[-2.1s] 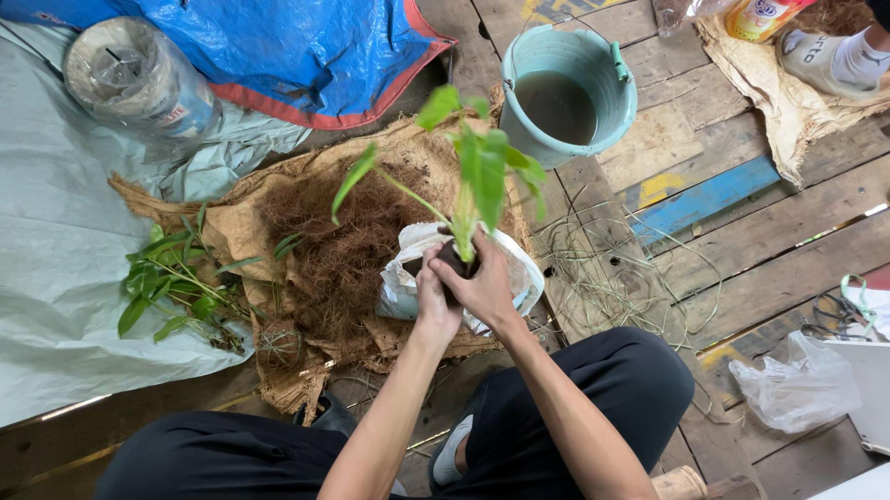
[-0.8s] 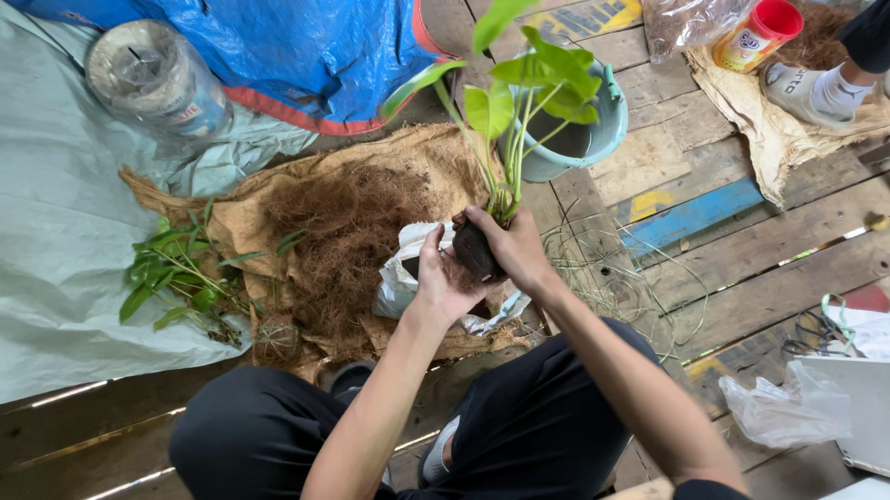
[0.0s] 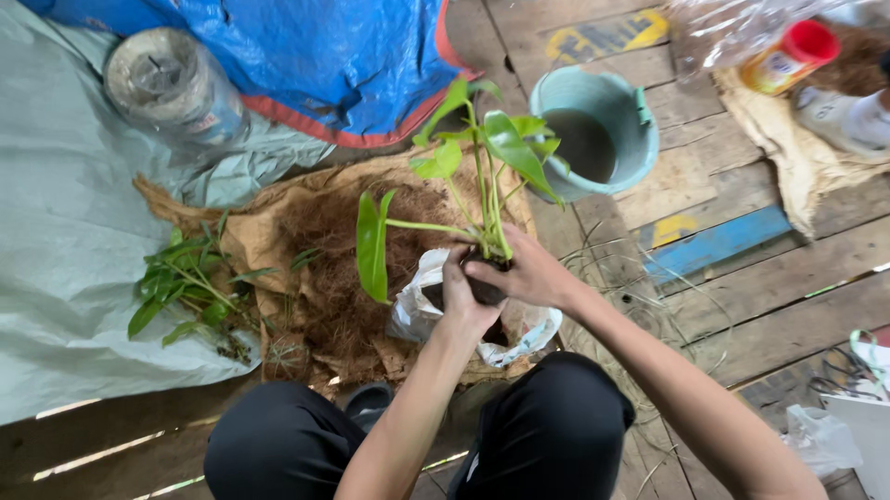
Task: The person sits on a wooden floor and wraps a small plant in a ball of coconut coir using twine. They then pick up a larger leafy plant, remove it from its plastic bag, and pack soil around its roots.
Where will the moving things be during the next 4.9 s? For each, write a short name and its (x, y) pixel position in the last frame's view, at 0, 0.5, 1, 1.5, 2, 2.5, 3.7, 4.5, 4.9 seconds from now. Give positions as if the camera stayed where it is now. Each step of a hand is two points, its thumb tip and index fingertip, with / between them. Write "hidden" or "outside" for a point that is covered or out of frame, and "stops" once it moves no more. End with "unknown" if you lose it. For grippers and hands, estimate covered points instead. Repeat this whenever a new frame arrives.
leafy plant with soil root ball: (491, 258) (478, 232) (462, 221) (475, 237) (422, 295) (426, 297) (418, 290) (462, 265) (464, 276)
white sack of soil: (473, 311) (473, 311) (473, 311) (473, 311) (430, 317) (401, 347) (379, 343) (389, 361) (389, 361)
left hand: (462, 247)/(488, 243) (442, 248)/(459, 241) (412, 248)/(436, 226) (415, 325)/(429, 298) (356, 333)/(356, 342) (376, 344)/(359, 332) (387, 304)/(390, 297) (453, 281)/(458, 271) (463, 298)/(467, 297)
right hand: (470, 275)/(461, 236) (459, 276)/(464, 222) (438, 254)/(440, 239) (447, 247)/(457, 240) (411, 313)/(417, 297) (414, 311)/(417, 301) (412, 302)/(414, 294) (450, 275)/(460, 271) (457, 290)/(471, 287)

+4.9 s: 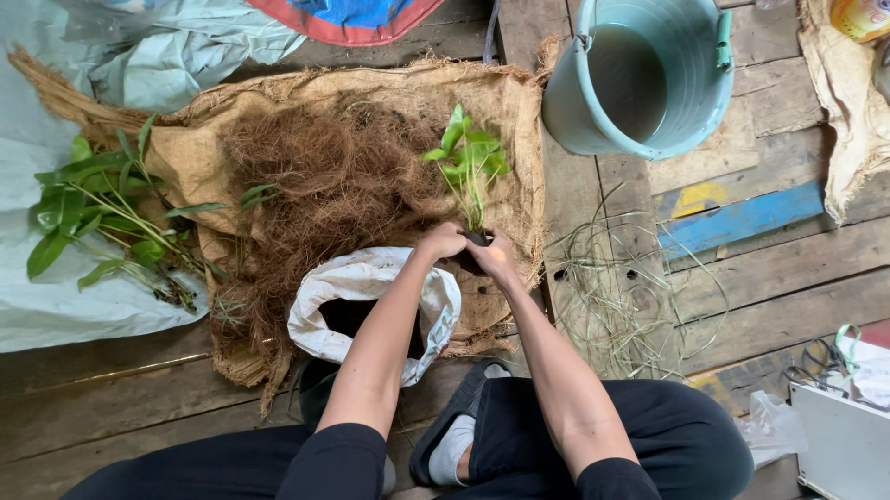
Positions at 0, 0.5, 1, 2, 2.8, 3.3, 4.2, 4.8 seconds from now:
leafy plant with soil root ball: (476, 226) (461, 221) (455, 271) (455, 271) (455, 271) (455, 271) (493, 253) (517, 358)
white sack of soil: (373, 314) (373, 314) (361, 299) (367, 293) (378, 308) (383, 307) (373, 311) (373, 311)
left hand: (465, 242)/(468, 240) (393, 224)/(395, 215) (307, 272)/(309, 270) (319, 317)/(315, 309) (337, 267)/(336, 259) (337, 253)/(339, 251) (362, 266)/(365, 259) (536, 267)/(528, 247)
right hand: (462, 238)/(477, 233) (445, 229)/(457, 221) (366, 247)/(377, 259) (429, 283)/(426, 280) (398, 264)/(404, 265) (413, 252)/(422, 261) (480, 243)/(509, 223) (497, 299)/(534, 235)

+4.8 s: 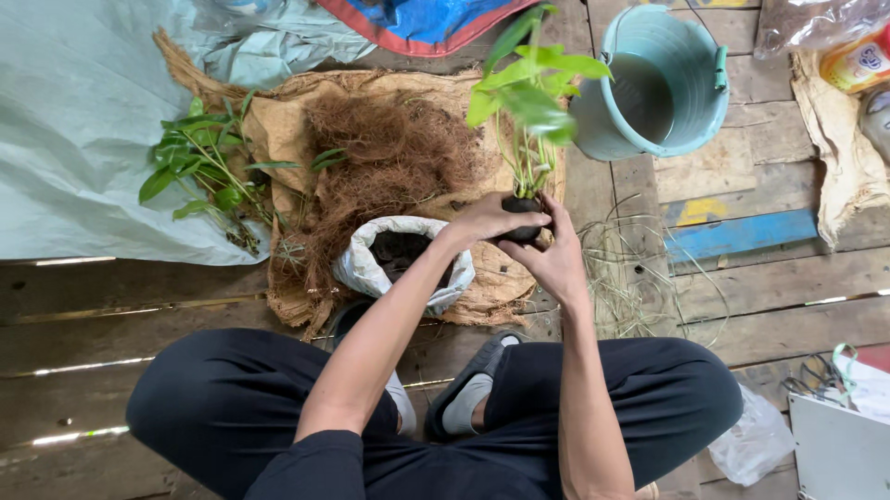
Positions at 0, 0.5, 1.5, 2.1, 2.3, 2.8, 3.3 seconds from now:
leafy plant with soil root ball: (524, 201) (471, 184) (302, 201) (318, 240) (316, 237) (317, 231) (305, 234)
left hand: (545, 222)/(539, 214) (490, 194)/(486, 182) (394, 223)/(388, 206) (373, 251)/(364, 243) (368, 248)/(359, 243) stops
right hand: (510, 244)/(544, 196) (523, 228)/(529, 211) (415, 269)/(426, 239) (388, 281)/(378, 254) (395, 284)/(384, 268) (389, 277)/(378, 259) (390, 280)/(390, 243)

